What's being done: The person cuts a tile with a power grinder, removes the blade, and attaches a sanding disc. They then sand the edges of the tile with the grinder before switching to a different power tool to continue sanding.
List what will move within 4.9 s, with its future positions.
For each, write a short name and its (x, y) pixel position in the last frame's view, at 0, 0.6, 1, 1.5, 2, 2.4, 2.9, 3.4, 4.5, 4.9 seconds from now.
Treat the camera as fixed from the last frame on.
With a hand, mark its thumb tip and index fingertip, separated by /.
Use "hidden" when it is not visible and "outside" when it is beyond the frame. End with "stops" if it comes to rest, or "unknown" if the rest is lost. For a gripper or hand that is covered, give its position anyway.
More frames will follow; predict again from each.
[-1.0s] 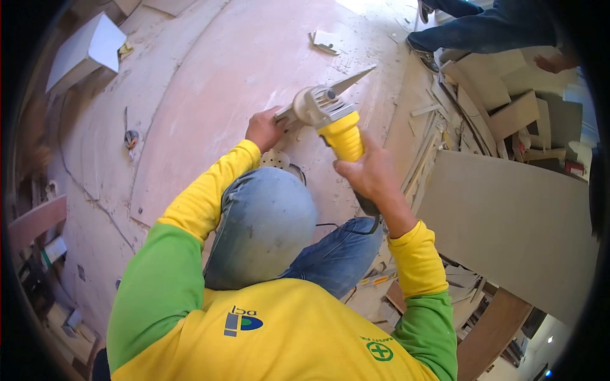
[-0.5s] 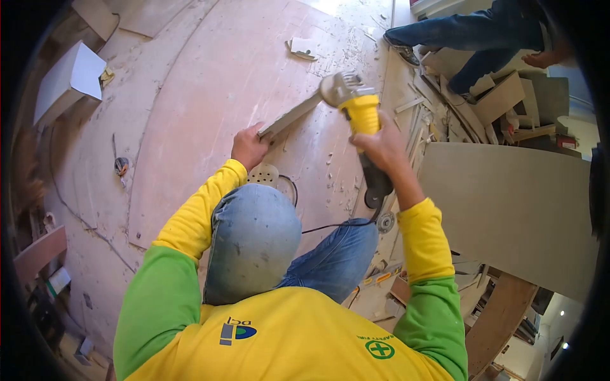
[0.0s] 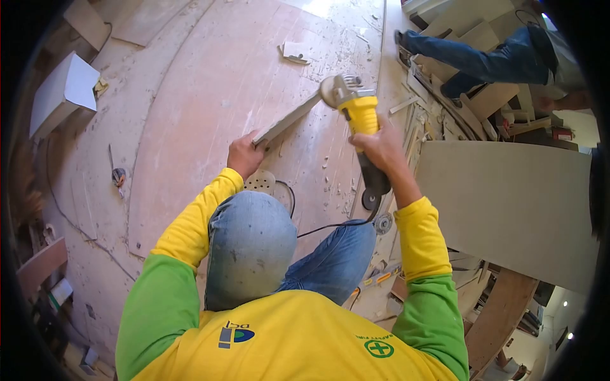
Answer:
yellow angle grinder: (362, 116) (358, 117) (389, 98) (383, 100) (360, 122) (348, 132) (326, 149) (319, 155) (313, 162) (357, 119)
pointed cut tile piece: (295, 116) (294, 117) (298, 113) (298, 113) (290, 120) (284, 124) (316, 99) (311, 102) (309, 103) (291, 118)
right hand: (353, 138)/(363, 120) (353, 136)/(364, 122) (379, 108)/(387, 104) (374, 116)/(384, 107) (358, 141)/(367, 120) (349, 153)/(358, 129) (330, 171)/(339, 138) (321, 178)/(330, 143) (315, 187)/(326, 149) (349, 142)/(361, 121)

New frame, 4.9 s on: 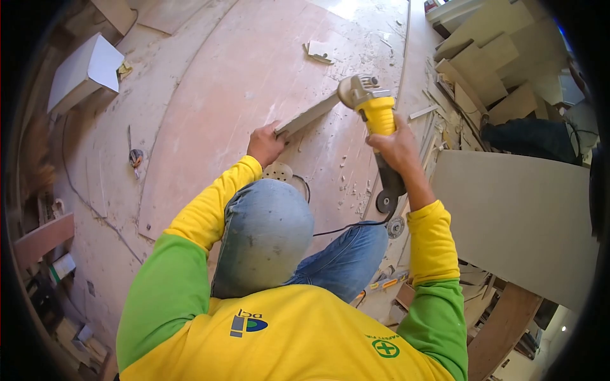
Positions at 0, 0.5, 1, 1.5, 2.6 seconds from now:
yellow angle grinder: (378, 117) (347, 144) (389, 107) (369, 127) (405, 217)
pointed cut tile piece: (314, 112) (339, 97) (320, 110) (307, 117) (369, 135)
left hand: (287, 132)/(285, 124) (287, 134)/(287, 125) (288, 133)/(286, 126) (287, 133)/(286, 125) (350, 134)/(356, 132)
right hand: (370, 139)/(382, 120) (348, 169)/(359, 138) (382, 127)/(393, 113) (364, 150)/(377, 124) (402, 218)/(392, 213)

